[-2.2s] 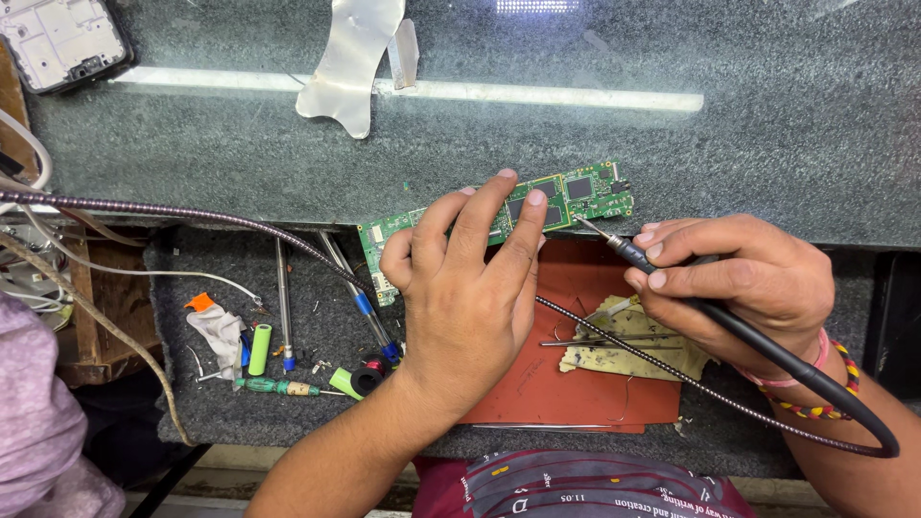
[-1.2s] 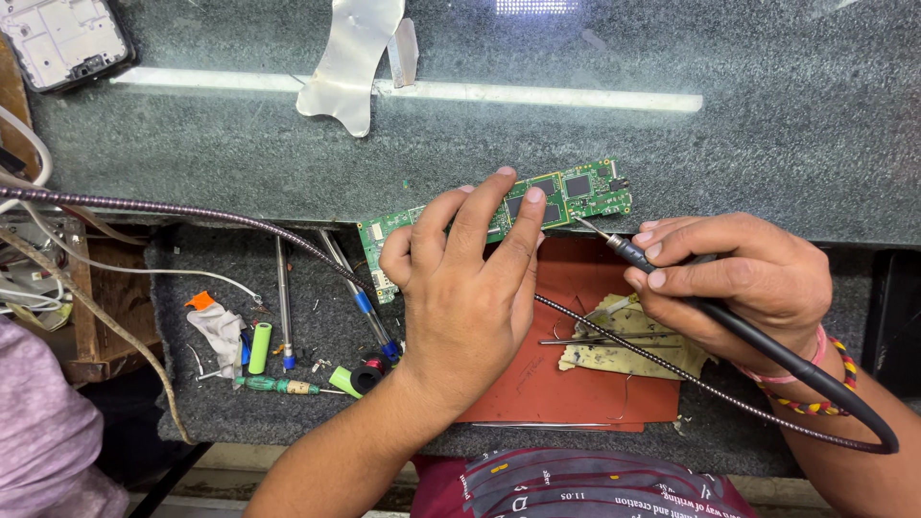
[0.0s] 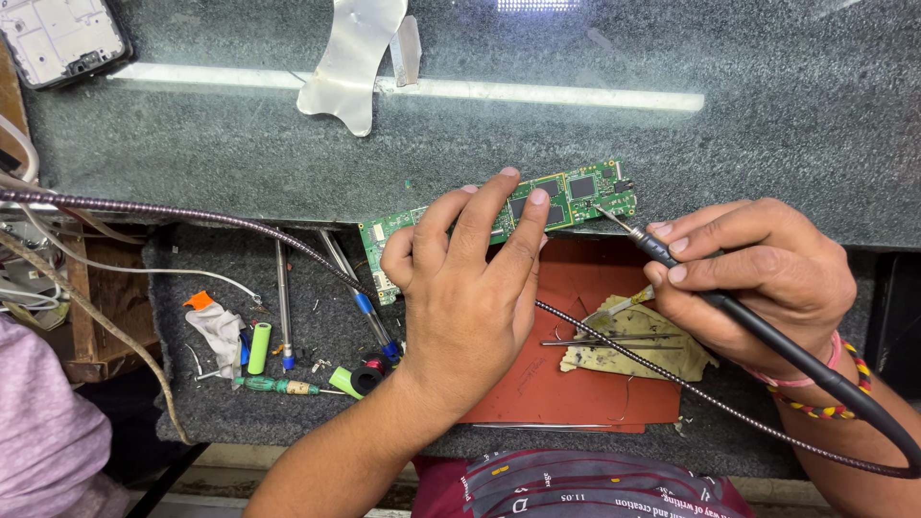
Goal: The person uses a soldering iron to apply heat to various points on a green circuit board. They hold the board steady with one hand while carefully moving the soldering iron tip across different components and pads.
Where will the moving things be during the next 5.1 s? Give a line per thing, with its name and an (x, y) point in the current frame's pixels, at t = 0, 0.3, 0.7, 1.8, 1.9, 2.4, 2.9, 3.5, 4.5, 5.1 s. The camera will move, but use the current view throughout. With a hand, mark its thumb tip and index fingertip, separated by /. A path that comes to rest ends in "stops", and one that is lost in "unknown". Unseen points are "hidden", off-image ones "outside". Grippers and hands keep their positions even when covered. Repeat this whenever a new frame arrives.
green circuit board: (498, 216) (498, 216) (498, 215) (497, 216) (498, 216) (498, 216) (498, 215) (491, 220) (582, 185) (631, 174)
black corded soldering iron: (719, 298) (723, 298) (723, 296) (727, 292) (725, 292) (734, 293) (743, 294) (760, 282) (760, 292) (723, 315)
left hand: (529, 256)/(540, 197) (528, 254)/(541, 197) (526, 255)/(540, 197) (526, 254)/(539, 197) (526, 253)/(539, 196) (524, 255)/(540, 196) (526, 251)/(539, 193) (495, 260)/(477, 203) (483, 302)/(524, 231) (557, 303)/(582, 249)
right hand: (646, 277)/(676, 272) (651, 273)/(683, 274) (651, 274)/(684, 273) (654, 263)/(689, 269) (655, 264)/(689, 269) (659, 262)/(695, 270) (668, 263)/(710, 268) (701, 255)/(733, 253) (694, 263)/(733, 267) (659, 295)/(686, 290)

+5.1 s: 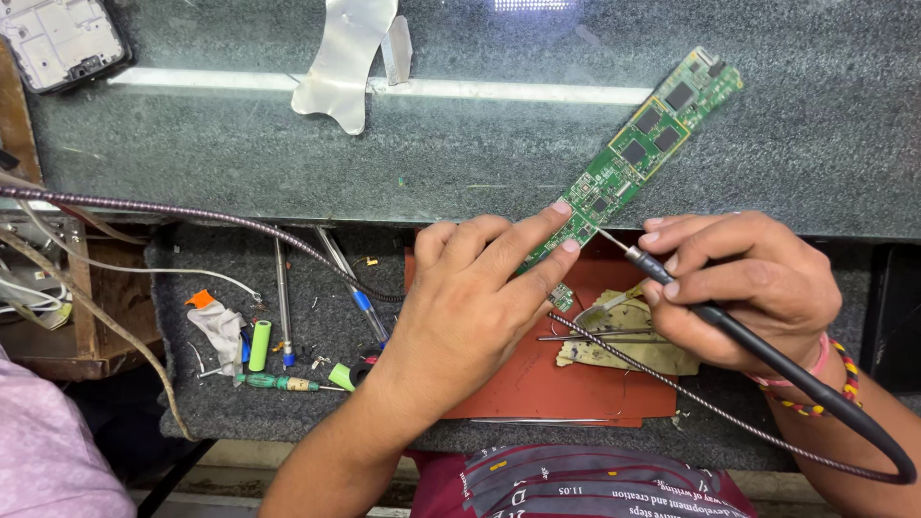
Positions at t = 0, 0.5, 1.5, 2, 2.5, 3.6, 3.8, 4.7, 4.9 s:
green circuit board: (617, 173) (603, 163) (603, 162) (605, 162) (635, 166) (629, 162) (624, 157) stops
left hand: (546, 301)/(570, 248) (549, 304)/(570, 239) (549, 303)/(571, 240) (583, 318)/(568, 241) (576, 286)/(551, 197) (581, 295)/(559, 193) stops
right hand: (646, 292)/(672, 287) (640, 294)/(665, 287) (642, 286)/(668, 281) (652, 277)/(686, 278) (649, 275)/(685, 274) (633, 298)/(655, 289) (636, 299)/(661, 292) (636, 314)/(658, 305) (637, 317)/(659, 308)

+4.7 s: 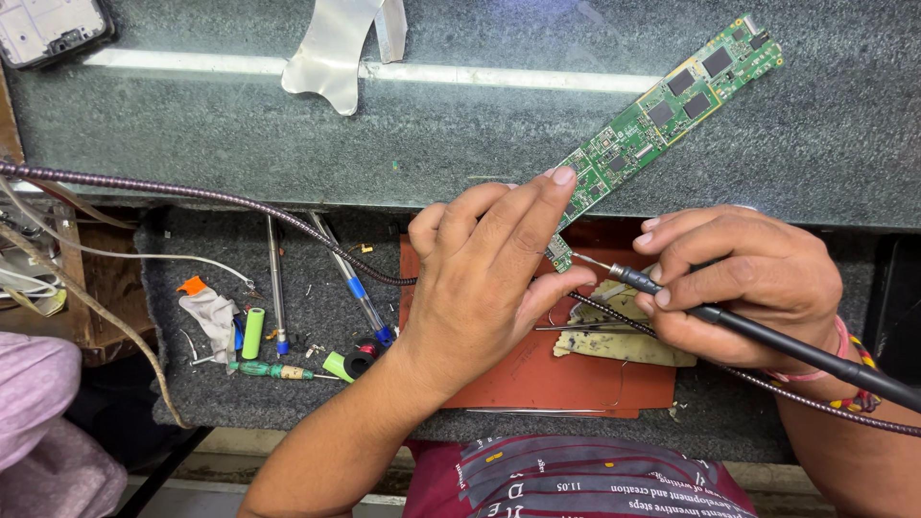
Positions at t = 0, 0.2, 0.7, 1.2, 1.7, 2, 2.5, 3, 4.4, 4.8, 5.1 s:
green circuit board: (636, 137) (635, 138) (636, 136) (637, 136) (635, 136) (635, 137) (634, 136) (637, 135) (594, 119) stops
black corded soldering iron: (709, 312) (708, 313) (708, 314) (707, 312) (709, 311) (714, 311) (713, 311) (720, 311) (710, 317) (703, 324) (646, 321)
left hand: (589, 286)/(564, 176) (590, 290)/(563, 178) (591, 289)/(564, 179) (589, 286)/(562, 177) (589, 287)/(563, 179) (587, 289)/(561, 181) (588, 287)/(561, 179) (586, 290)/(563, 179) (542, 238)/(500, 149) stops
right hand: (645, 306)/(669, 296) (646, 308)/(670, 299) (646, 312)/(668, 299) (645, 310)/(666, 298) (649, 309)/(669, 298) (646, 301)/(671, 296) (646, 304)/(672, 298) (654, 303)/(678, 297) (652, 280)/(683, 287) (645, 287)/(677, 294) (589, 296)/(608, 292)

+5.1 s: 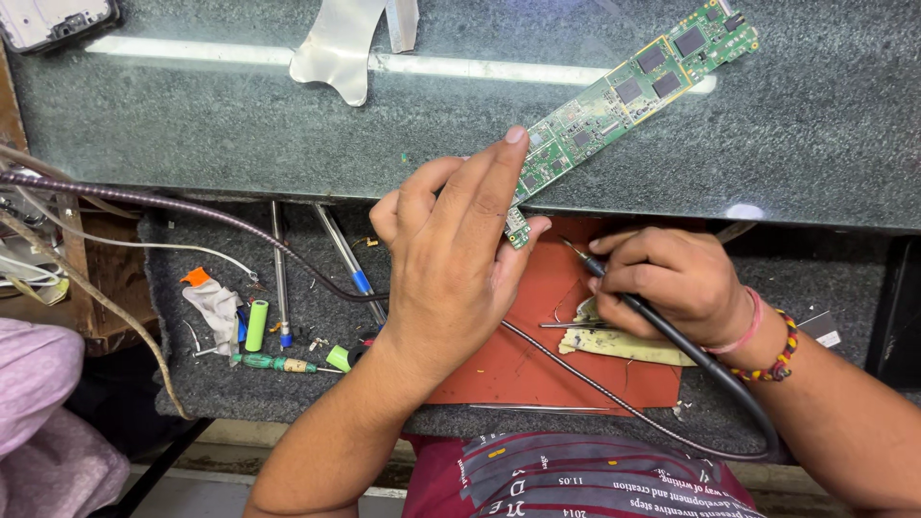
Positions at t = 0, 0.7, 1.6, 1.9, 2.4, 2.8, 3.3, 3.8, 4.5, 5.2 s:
black corded soldering iron: (651, 317) (681, 307) (701, 298) (698, 297) (697, 297) (701, 295) (698, 297) (696, 296) (700, 296) (693, 295)
left hand: (543, 229)/(514, 136) (540, 226)/(511, 140) (537, 256)/(539, 151) stops
right hand: (593, 291)/(613, 286) (613, 289)/(640, 289) (640, 289)/(660, 284) (635, 288)/(656, 285) stops

